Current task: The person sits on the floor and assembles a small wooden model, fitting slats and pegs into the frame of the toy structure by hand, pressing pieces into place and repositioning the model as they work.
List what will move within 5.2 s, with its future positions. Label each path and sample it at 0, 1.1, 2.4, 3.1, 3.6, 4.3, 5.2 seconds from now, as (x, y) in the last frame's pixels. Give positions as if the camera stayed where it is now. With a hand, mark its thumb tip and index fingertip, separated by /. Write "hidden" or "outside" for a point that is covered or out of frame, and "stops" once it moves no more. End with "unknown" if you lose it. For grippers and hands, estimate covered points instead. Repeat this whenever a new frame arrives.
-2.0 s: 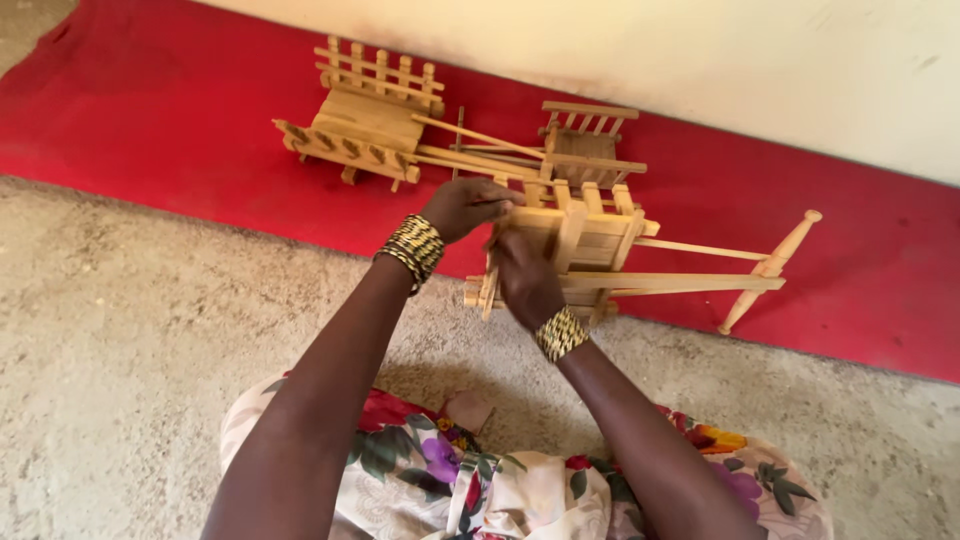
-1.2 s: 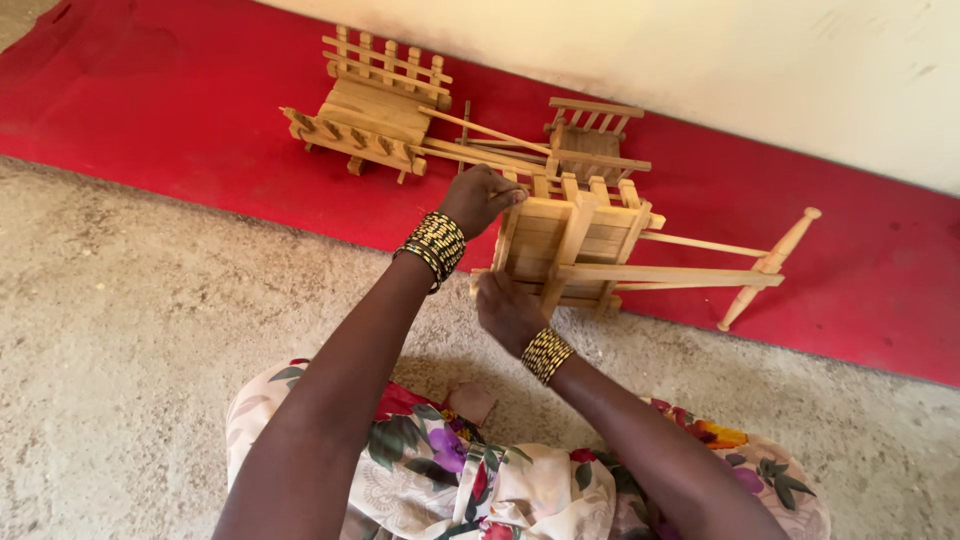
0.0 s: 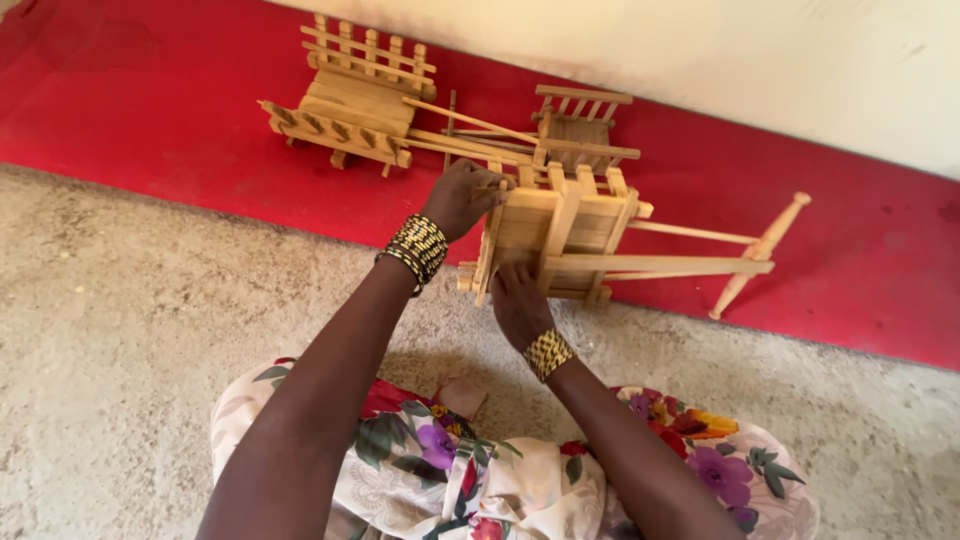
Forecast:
light wooden bullock cart model: (567, 240) (564, 237) (563, 240) (563, 238) (564, 241) (565, 245) (566, 267)
small reddish sandpaper piece: (507, 264) (505, 280) (544, 282) (590, 280) (606, 212) hidden (556, 204)
left hand: (504, 200)/(505, 185) (505, 196)/(508, 182) (507, 206)/(507, 180) (506, 206)/(508, 179) (507, 213)/(509, 178) (503, 207)/(502, 182) (539, 226)/(542, 194)
right hand: (497, 288)/(497, 280) (501, 298)/(501, 284) (550, 290)/(552, 292) (600, 275)/(607, 275) (609, 194)/(604, 201) (514, 193)/(515, 199) (567, 203)/(555, 206)

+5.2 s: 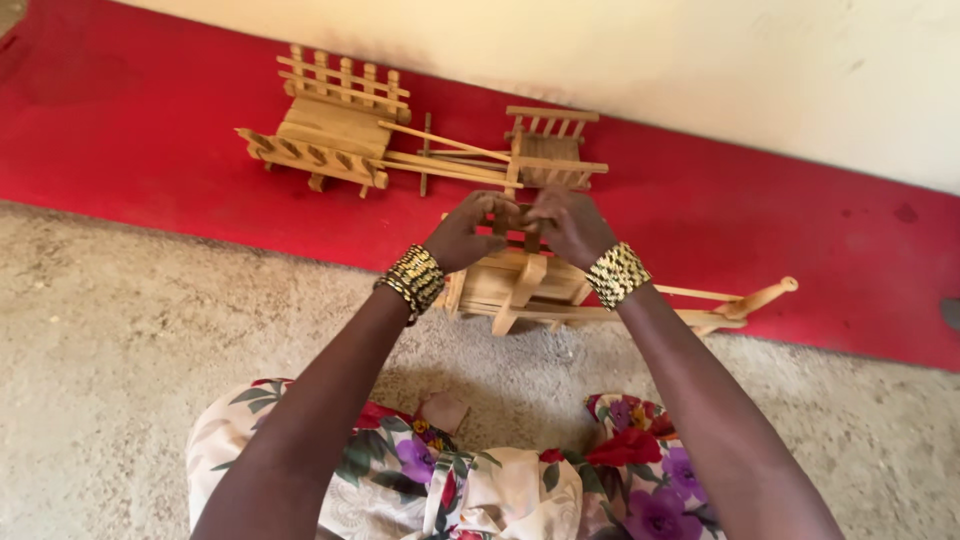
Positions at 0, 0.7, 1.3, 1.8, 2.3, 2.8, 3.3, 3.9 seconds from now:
small reddish sandpaper piece: (528, 219) (536, 204) hidden hidden (494, 214) (506, 200) (518, 185) (554, 204)
left hand: (512, 241)/(514, 210) (488, 223)/(500, 191) (482, 214)/(478, 186) (473, 210)/(465, 208) (463, 227)/(470, 212) (460, 228)/(474, 207) (463, 218)/(470, 204) (454, 218)/(462, 203)
right hand: (538, 218)/(527, 221) (546, 211)/(532, 205) (517, 217)/(507, 222) (502, 225)/(508, 236) (493, 212)/(497, 211) (483, 202)/(479, 211) (531, 185)/(530, 182) (566, 204)/(564, 203)

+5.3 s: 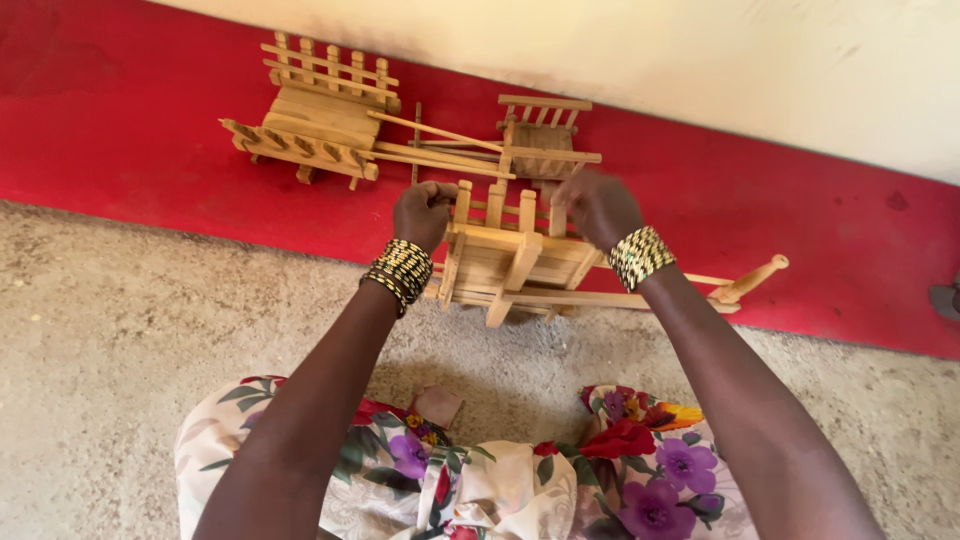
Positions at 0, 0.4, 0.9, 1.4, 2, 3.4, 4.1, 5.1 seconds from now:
light wooden bullock cart model: (530, 258) (529, 257) (534, 288) (548, 229) (524, 288) (516, 301) stops
small reddish sandpaper piece: (561, 193) (548, 201) (599, 217) (633, 171) (558, 288) hidden (512, 311) hidden
left hand: (444, 202)/(455, 191) (445, 201)/(456, 196) (478, 212)/(468, 220) (485, 206)/(480, 201) (474, 324)/(471, 311) (482, 309)/(467, 250) (486, 290)/(490, 277) (464, 273)/(470, 270)
right hand: (571, 199)/(569, 208) (558, 205)/(563, 207) (601, 218)/(594, 217) (642, 169)/(639, 159) (560, 289)/(552, 283) (538, 271)/(521, 268) (511, 313)/(511, 316) (560, 279)/(557, 265)

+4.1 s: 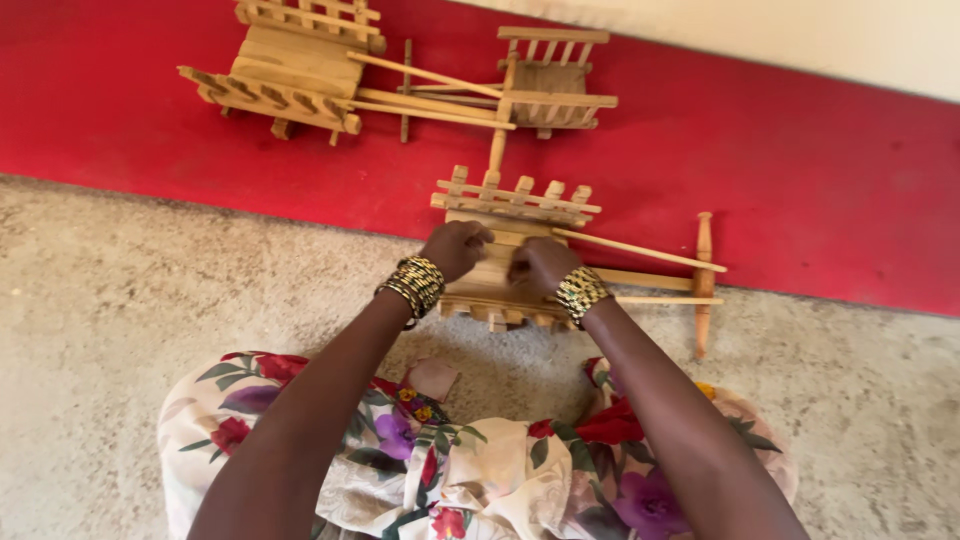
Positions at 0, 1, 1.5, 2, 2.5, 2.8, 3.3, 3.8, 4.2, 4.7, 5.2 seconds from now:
small reddish sandpaper piece: (516, 273) hidden hidden hidden hidden (529, 284) hidden hidden hidden (530, 266) (547, 283)
left hand: (487, 252)/(492, 237) (464, 232)/(470, 230) (475, 244)/(460, 255) (508, 233)/(505, 238) (446, 238)/(453, 245) (528, 294)/(529, 289) (462, 291)/(453, 285) (484, 269)/(491, 271) (499, 228)/(532, 217) (525, 274)/(532, 272) (536, 291)/(553, 297)
right hand: (515, 276)/(515, 279) (569, 238)/(565, 222) (566, 238)/(562, 233) (567, 236)/(564, 230) (563, 238)/(559, 225) (568, 239)/(559, 225) (560, 241)/(558, 225) (558, 243)/(560, 226) (565, 232)/(559, 230) (577, 241)/(559, 232) (575, 237)/(559, 233)

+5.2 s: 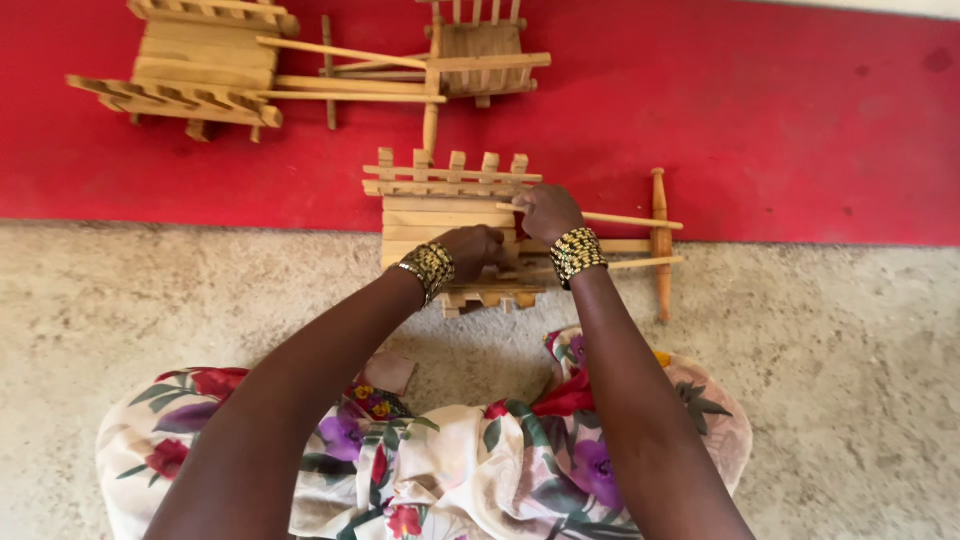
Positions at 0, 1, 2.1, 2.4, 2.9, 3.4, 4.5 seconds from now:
small reddish sandpaper piece: (507, 256) (453, 233) hidden hidden hidden (528, 272) (514, 182)
left hand: (496, 267)/(514, 270) (447, 239)/(449, 237) (403, 278)/(408, 274) (392, 274)/(411, 268) (391, 277)/(402, 276) (392, 279)/(404, 276) (428, 264)/(432, 232)
right hand: (530, 205)/(514, 203) (444, 259)/(455, 221) (510, 260)/(505, 266) (414, 264)/(410, 269) (449, 262)/(459, 263) (545, 268)/(520, 264) (525, 169)/(542, 181)

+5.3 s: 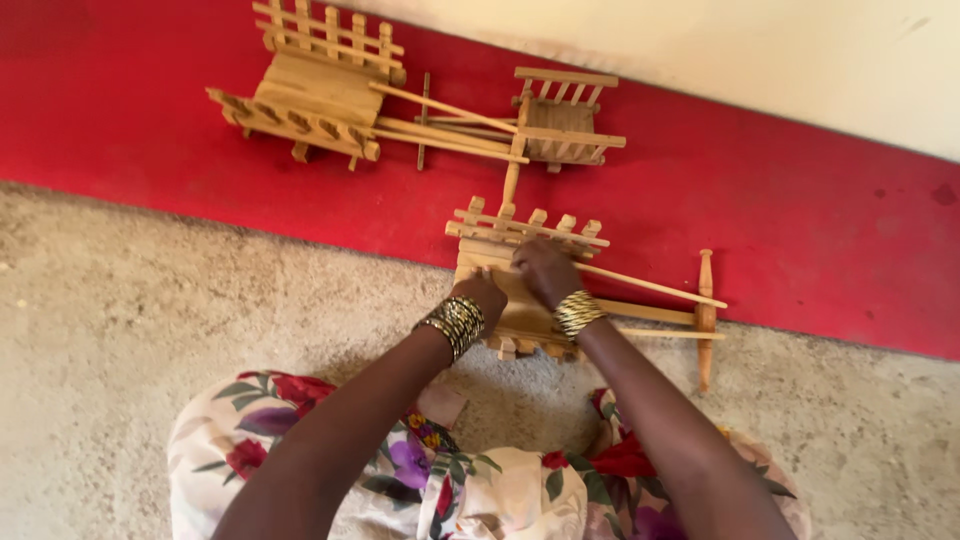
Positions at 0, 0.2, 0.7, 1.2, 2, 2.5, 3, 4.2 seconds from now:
small reddish sandpaper piece: (562, 257) (557, 260) (548, 266) (535, 243) (551, 256) (536, 257) (522, 258) hidden
left hand: (479, 318)/(490, 281) (483, 318)/(484, 310) (488, 315)/(492, 292) (480, 315)/(488, 290) (483, 312)/(489, 288) (480, 313)/(488, 293) (483, 320)/(510, 289) (489, 323)/(514, 293)
right hand: (517, 254)/(515, 262) (465, 245)/(468, 247) (563, 269)/(562, 270) (549, 241)/(548, 237) (565, 243)/(563, 241) (569, 237)/(575, 241) (523, 238)/(522, 234) (490, 235)/(492, 233)

